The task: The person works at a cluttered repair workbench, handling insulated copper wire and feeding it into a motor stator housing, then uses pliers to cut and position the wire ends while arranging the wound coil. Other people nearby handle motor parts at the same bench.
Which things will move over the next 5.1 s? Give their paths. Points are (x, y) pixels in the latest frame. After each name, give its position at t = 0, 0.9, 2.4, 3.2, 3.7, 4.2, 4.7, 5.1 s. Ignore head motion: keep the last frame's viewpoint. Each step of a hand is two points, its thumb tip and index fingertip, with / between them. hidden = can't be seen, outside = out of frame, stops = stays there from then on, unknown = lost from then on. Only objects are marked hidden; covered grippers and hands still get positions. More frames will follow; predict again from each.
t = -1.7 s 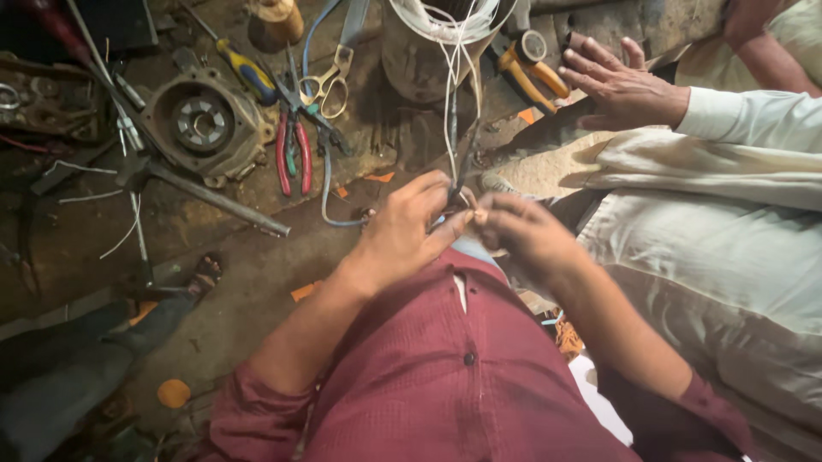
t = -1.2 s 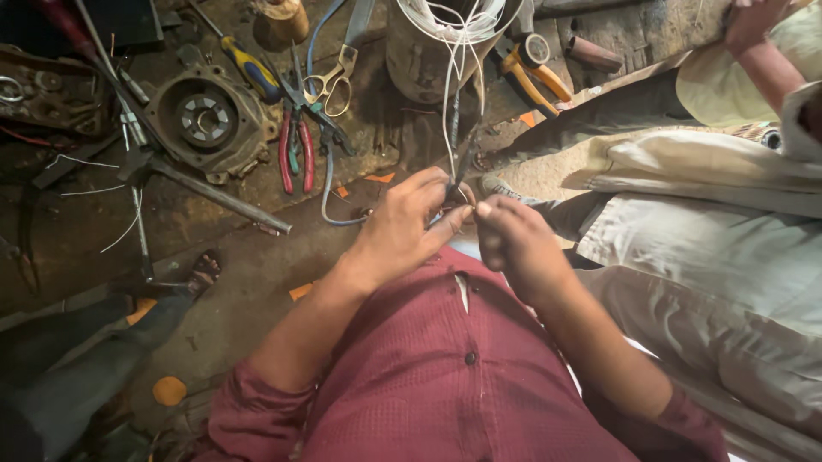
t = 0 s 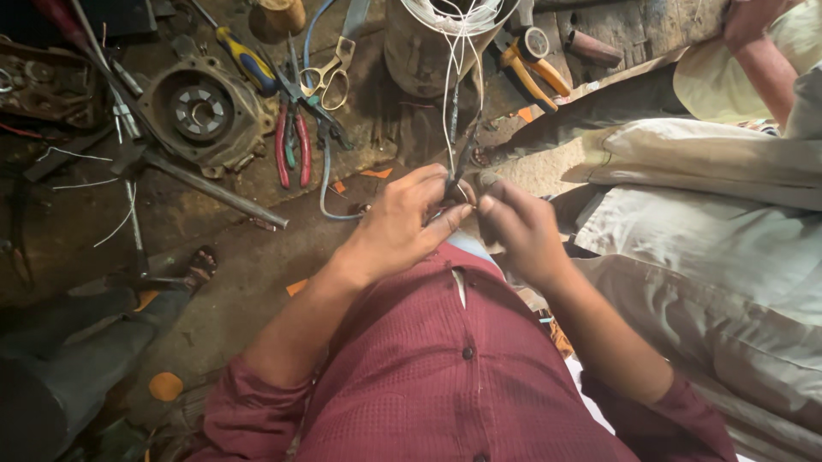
orange-handled pliers: (527, 65) (527, 65) (527, 65) (527, 65) (527, 65) (516, 105) (539, 216) (525, 240)
green-handled snips: (302, 103) (302, 103) (302, 103) (285, 79) (233, 105) (378, 266) (421, 242) (423, 249)
stator lead wires with black taped joints: (456, 149) (452, 148) (437, 138) (450, 134) stops
blue-grey power cable: (325, 162) (326, 161) (369, 208) (318, 154) stops
left hand: (465, 214)/(466, 195) (461, 210)/(463, 193) (348, 124)/(335, 122) (297, 91)/(269, 74) (251, 114)/(237, 85) (381, 281)/(360, 270) (423, 258)/(411, 236) (423, 264)/(412, 251)
right hand: (482, 208)/(480, 206) (486, 215)/(482, 216) (489, 197)/(472, 194) (484, 229)/(485, 214) (506, 93)/(533, 55) (529, 100)/(525, 112) (529, 246)/(531, 219) (522, 269)/(533, 238)

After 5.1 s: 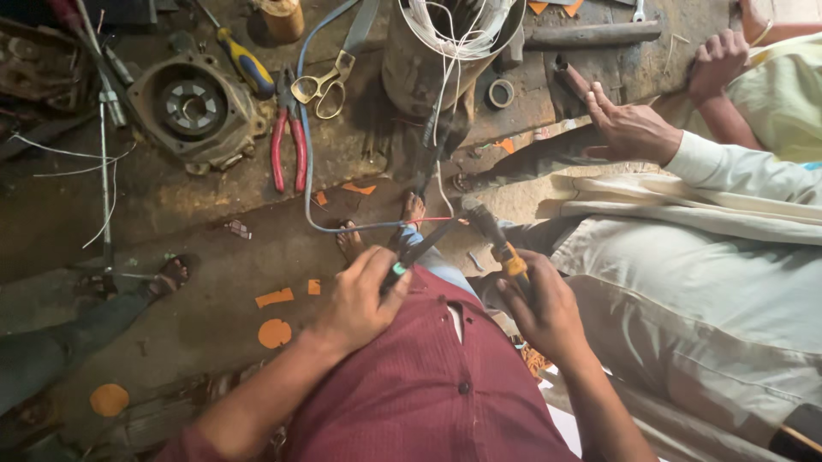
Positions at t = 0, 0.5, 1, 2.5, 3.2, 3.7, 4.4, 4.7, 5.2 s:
orange-handled pliers: (507, 257) (492, 273) (499, 274) (509, 268) (493, 244) (494, 241) (501, 244) (510, 269) (508, 245)
green-handled snips: (408, 258) (386, 271) (388, 266) (383, 261) (389, 258) stops
stator lead wires with black taped joints: (437, 154) (419, 161) (424, 159) (425, 155) (424, 152) (425, 153) stops
left hand: (407, 274)/(397, 261) (386, 290)/(370, 284) (397, 278)/(374, 272) (390, 279)/(365, 275) (394, 278)/(371, 276) (398, 277)/(377, 273) stops
right hand: (502, 285)/(514, 256) (503, 299)/(508, 262) (517, 332)/(496, 262) (533, 304)/(519, 247) (530, 269)/(512, 226) (532, 266)/(518, 223) (532, 281)/(517, 240) (522, 324)/(502, 251) (521, 283)/(507, 234)

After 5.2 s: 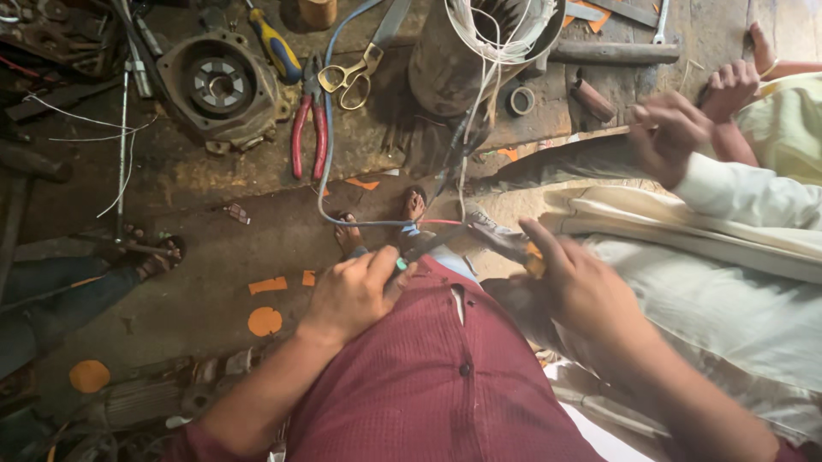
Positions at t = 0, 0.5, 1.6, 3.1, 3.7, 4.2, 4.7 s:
orange-handled pliers: (524, 253) (519, 253) (506, 252) (541, 253) (548, 257) (505, 237) (504, 236)
green-handled snips: (412, 255) (413, 256) (412, 254) (378, 88) stops
blue-grey power cable: (329, 154) (329, 154) (329, 154) (329, 154) (350, 130) (362, 129) (360, 131)
left hand: (412, 271)/(386, 267) (411, 272)/(389, 264) (412, 270)/(392, 260) (407, 147)/(400, 122) (495, 216)/(497, 204) (516, 203)/(518, 191) (511, 203)/(511, 194)
right hand: (530, 292)/(520, 242) (539, 293)/(523, 242) (521, 287)/(517, 238) (541, 277)/(532, 253) (538, 286)/(562, 228) (492, 256)/(505, 224) (487, 247)/(505, 220)

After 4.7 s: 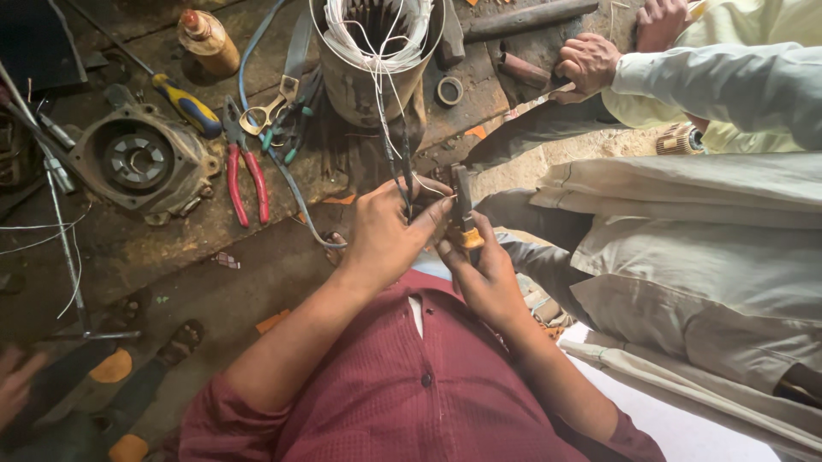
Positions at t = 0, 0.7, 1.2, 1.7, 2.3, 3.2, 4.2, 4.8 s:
orange-handled pliers: (467, 226) (464, 221) (490, 72) (503, 3) stops
roll of black electrical tape: (448, 91) (448, 91) (448, 91) (448, 91) (448, 91) (448, 91) (448, 91) (455, 202)
stator lead wires with black taped joints: (401, 167) (397, 157) (368, 177) (363, 165) (394, 123) (395, 144) (396, 165) (368, 163)
blue-grey power cable: (283, 169) (285, 169) (323, 172) (323, 138) (353, 167) (323, 162) (358, 177) (309, 179)
left hand: (447, 202)/(446, 193) (443, 203)/(443, 192) (396, 215)/(377, 196) (387, 211)/(355, 190) (424, 194)/(409, 172) (458, 197)/(448, 194) (440, 222)/(434, 189) (413, 228)/(408, 211)
right hand: (443, 247)/(457, 215) (436, 233)/(447, 215) (481, 96)/(504, 34) (467, 125)/(461, 118) (496, 129)/(476, 107) (480, 170)/(473, 160) (470, 97)/(468, 72) (467, 222)/(458, 212)

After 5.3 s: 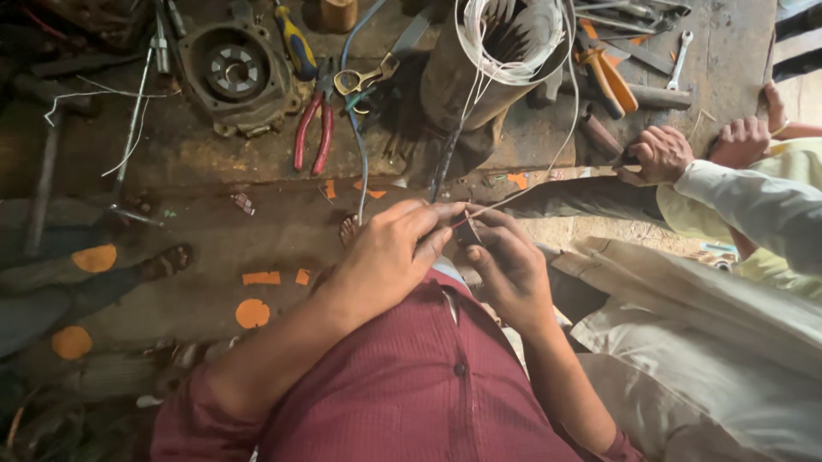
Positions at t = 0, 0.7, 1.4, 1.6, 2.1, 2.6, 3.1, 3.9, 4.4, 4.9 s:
roll of black electrical tape: (467, 232) (482, 214) (474, 202) (464, 197) (466, 187) (483, 194) (471, 215) (474, 216) (472, 201) (481, 223)
stator lead wires with black taped joints: (443, 164) (452, 154) (450, 145) (451, 148) (447, 141) (440, 143) (431, 130) (428, 128) (445, 132) (459, 137)
blue-grey power cable: (361, 149) (345, 147) (341, 142) stops
left hand: (449, 235)/(462, 207) (449, 233)/(453, 218) (456, 223)/(445, 215) (464, 214)/(451, 212) (462, 210)/(449, 204) (451, 217)/(456, 199) (449, 203)/(443, 193) (444, 199)/(447, 184) (463, 201)/(453, 180) (488, 196)/(471, 184)
right hand: (468, 249)/(466, 238) (486, 238)/(493, 216) (507, 240)/(520, 201) (476, 233)/(490, 209) (495, 230)/(511, 213) (500, 236)/(516, 220) (485, 222)/(504, 212) (501, 232)/(519, 208) (470, 230)/(475, 194) (485, 235)/(481, 207)

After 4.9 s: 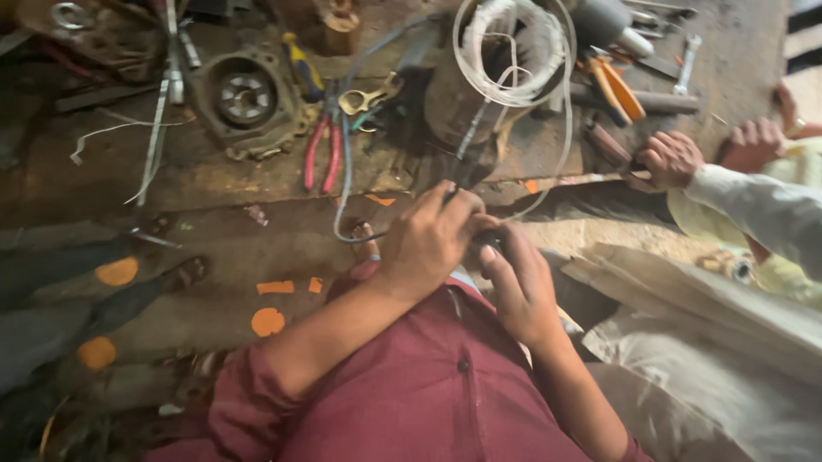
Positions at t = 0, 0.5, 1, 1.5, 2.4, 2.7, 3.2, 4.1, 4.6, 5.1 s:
roll of black electrical tape: (488, 240) (502, 206) (514, 177) (524, 151) stops
brass-handled scissors: (379, 92) (379, 92) (379, 92) (379, 92) (379, 92) (380, 79) (381, 79) (383, 142) (312, 163) (296, 147)
dark insulation sheet: (181, 0) (181, 0) (181, 0) (181, 0) outside outside outside outside outside outside
blue-grey power cable: (347, 160) (349, 160) (353, 142) (346, 152) stops
left hand: (492, 219)/(476, 207) (472, 218)/(483, 209) (505, 226)/(502, 211) (259, 117)/(255, 108) outside outside outside (208, 57)/(204, 25) (203, 13)/outside (224, 41)/(217, 9)
right hand: (491, 255)/(486, 227) (544, 223)/(541, 207) (535, 159)/(539, 124) (537, 169)/(543, 165) (338, 122)/(336, 94) (334, 115)/(348, 94) (350, 90)/(361, 66) (365, 169)/(371, 174) (289, 211)/(306, 211) (267, 194)/(285, 194)

